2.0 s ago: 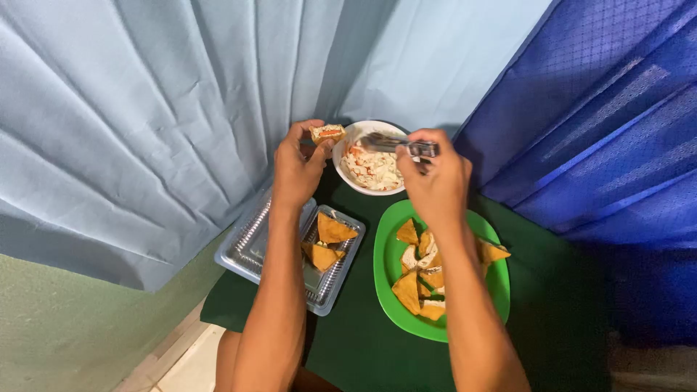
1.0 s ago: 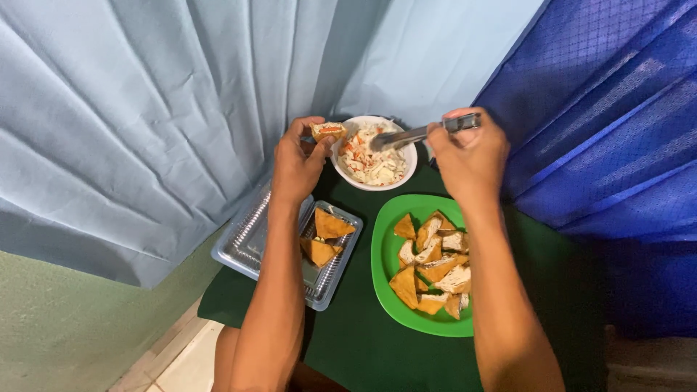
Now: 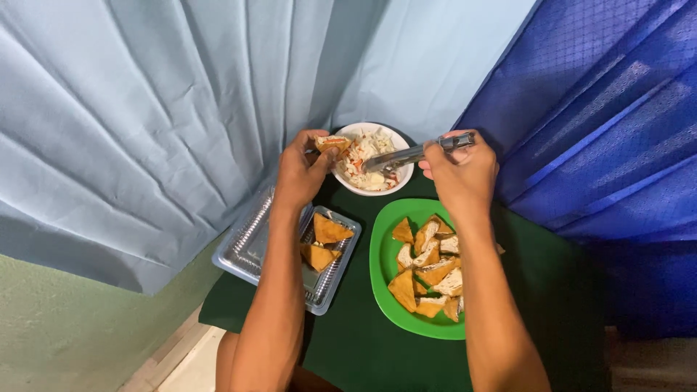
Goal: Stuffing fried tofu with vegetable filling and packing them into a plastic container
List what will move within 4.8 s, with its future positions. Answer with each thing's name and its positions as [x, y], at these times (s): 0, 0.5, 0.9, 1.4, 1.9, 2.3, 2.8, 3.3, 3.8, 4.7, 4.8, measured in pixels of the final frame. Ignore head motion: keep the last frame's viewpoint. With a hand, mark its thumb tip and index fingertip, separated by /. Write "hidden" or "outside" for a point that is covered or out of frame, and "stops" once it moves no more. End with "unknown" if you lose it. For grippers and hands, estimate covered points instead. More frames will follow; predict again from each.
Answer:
metal tongs: [418, 152] [426, 147] [397, 160] [428, 146] [445, 142] [438, 145] [443, 147] [444, 142] [447, 142] [435, 145] [435, 144]
split fried tofu triangle: [332, 144] [332, 144] [333, 143] [334, 144] [334, 142] [334, 142] [336, 142] [349, 148] [355, 140] [347, 156] [347, 156]
left hand: [336, 150]/[328, 136] [334, 151]/[326, 136] [335, 150]/[327, 135] [336, 150]/[328, 134] [335, 152]/[331, 132] [336, 153]/[330, 131] [337, 153]/[325, 124] [347, 161]/[346, 139] [357, 152]/[355, 130] [348, 168]/[348, 144] [348, 168]/[347, 145]
right hand: [431, 145]/[439, 144] [432, 146]/[448, 140] [390, 162]/[402, 154] [436, 146]/[450, 138] [454, 144]/[467, 135] [449, 146]/[463, 141] [453, 147]/[464, 143] [470, 143]/[483, 136] [472, 142]/[485, 135] [460, 146]/[476, 137] [463, 145]/[478, 137]

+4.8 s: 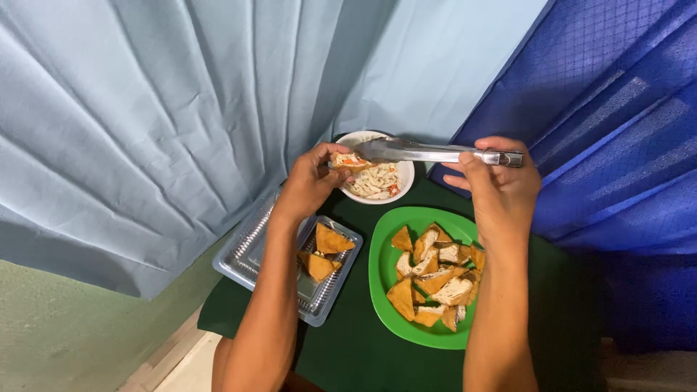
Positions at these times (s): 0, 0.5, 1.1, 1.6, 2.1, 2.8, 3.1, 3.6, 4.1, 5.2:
metal tongs: [438, 154] [436, 156] [425, 182] [439, 183] [449, 190] [448, 154] [436, 153] [451, 141] [423, 135] [418, 136]
split fried tofu triangle: [350, 162] [348, 168] [348, 178] [346, 176] [347, 177] [329, 142] [339, 133] [335, 146] [337, 150] [341, 154]
left hand: [350, 175]/[350, 151] [345, 180]/[343, 157] [353, 188]/[351, 168] [348, 188]/[344, 167] [351, 189]/[345, 166] [330, 154]/[323, 136] [340, 142]/[333, 122] [331, 159]/[330, 138] [328, 163]/[330, 142] [331, 168]/[338, 147]
right hand: [465, 155]/[480, 147] [466, 157]/[485, 149] [456, 182]/[466, 178] [480, 196]/[485, 194] [492, 205]/[497, 203] [478, 153]/[494, 148] [460, 145]/[478, 138] [463, 136]/[484, 124] [433, 129]/[453, 115] [437, 128]/[461, 118]

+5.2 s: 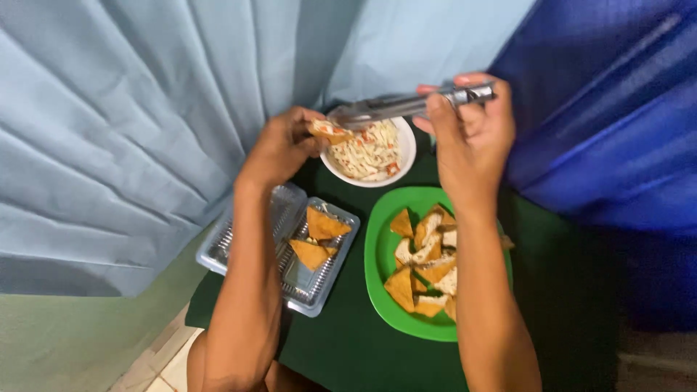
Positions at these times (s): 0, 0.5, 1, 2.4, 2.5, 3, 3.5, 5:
metal tongs: [412, 106] [414, 105] [424, 95] [413, 115] [417, 110] [435, 98] [421, 107] [412, 116]
left hand: [319, 147]/[326, 122] [320, 147]/[323, 125] [318, 142]/[321, 122] [320, 136]/[315, 111] [319, 136]/[316, 111] [318, 144]/[322, 119] [327, 143]/[324, 120] [333, 144]/[328, 121]
right hand: [435, 94]/[463, 81] [437, 103]/[466, 82] [447, 93]/[476, 74] [417, 106]/[440, 90] [423, 99]/[446, 82] [471, 83]/[499, 73] [458, 91]/[480, 80] [457, 99]/[465, 104]

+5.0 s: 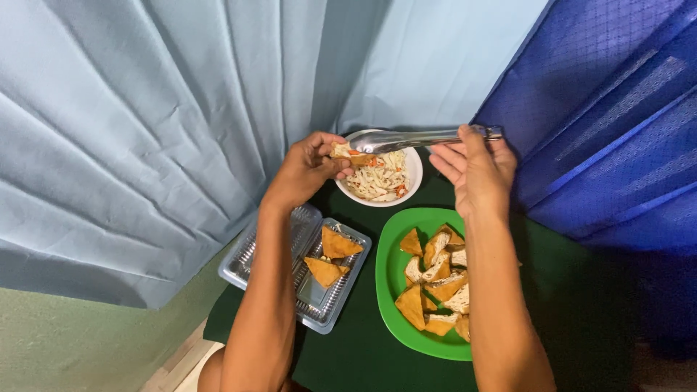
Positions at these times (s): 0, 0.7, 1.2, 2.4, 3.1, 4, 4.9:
metal tongs: [425, 138] [441, 139] [440, 142] [430, 133] [423, 134] [435, 139] [454, 125]
split fried tofu triangle: [351, 155] [343, 152] [344, 152] [341, 154] [342, 155] [340, 146] [346, 150]
left hand: [350, 164]/[346, 143] [338, 162]/[335, 142] [339, 162]/[336, 143] [346, 166]/[342, 142] [347, 167]/[344, 143] [337, 158]/[333, 135] [343, 163]/[341, 140]
right hand: [467, 123]/[475, 128] [461, 127]/[481, 119] [461, 129]/[480, 120] [466, 118]/[483, 113] [463, 119]/[481, 113] [458, 126]/[481, 115] [491, 115]/[515, 106]

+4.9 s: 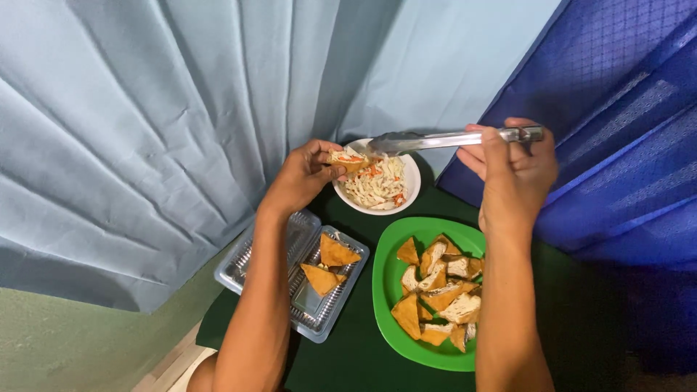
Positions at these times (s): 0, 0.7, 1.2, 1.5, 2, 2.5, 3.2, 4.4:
metal tongs: [454, 138] [437, 153] [447, 143] [444, 147] [446, 142] [426, 152] [446, 143] [437, 147]
left hand: [344, 173]/[343, 150] [338, 170]/[334, 150] [345, 174]/[340, 152] [349, 174]/[343, 151] [352, 175]/[347, 151] [352, 180]/[353, 148] [354, 173]/[354, 152] [355, 168]/[358, 156]
right hand: [491, 130]/[514, 121] [456, 143]/[477, 133] [489, 131]/[509, 128] [480, 136]/[501, 132] [494, 131]/[510, 129] [464, 138]/[478, 136] [489, 132]/[505, 127] [464, 134]/[488, 125]

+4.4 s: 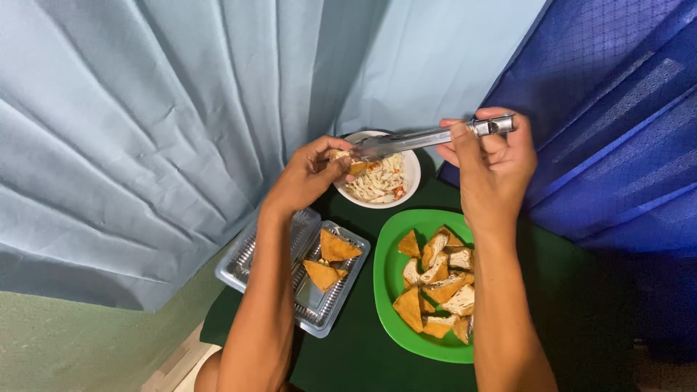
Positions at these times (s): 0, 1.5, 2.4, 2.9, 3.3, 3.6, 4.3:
metal tongs: [432, 137] [422, 145] [439, 136] [432, 140] [424, 150] [450, 137] [461, 132]
split fried tofu triangle: [348, 161] [345, 159] [354, 160] [355, 165] [359, 171] [361, 167] [339, 146]
left hand: [351, 162]/[354, 149] [353, 176]/[357, 145] [359, 169]/[356, 148] [361, 178]/[360, 156] [364, 184]/[364, 166] [365, 183]/[364, 162] [342, 163]/[335, 136]
right hand: [460, 124]/[484, 113] [462, 129]/[473, 130] [481, 121]/[496, 120] [454, 128]/[478, 113] [432, 146]/[455, 119] [475, 132]/[501, 107] [486, 120]/[516, 108]

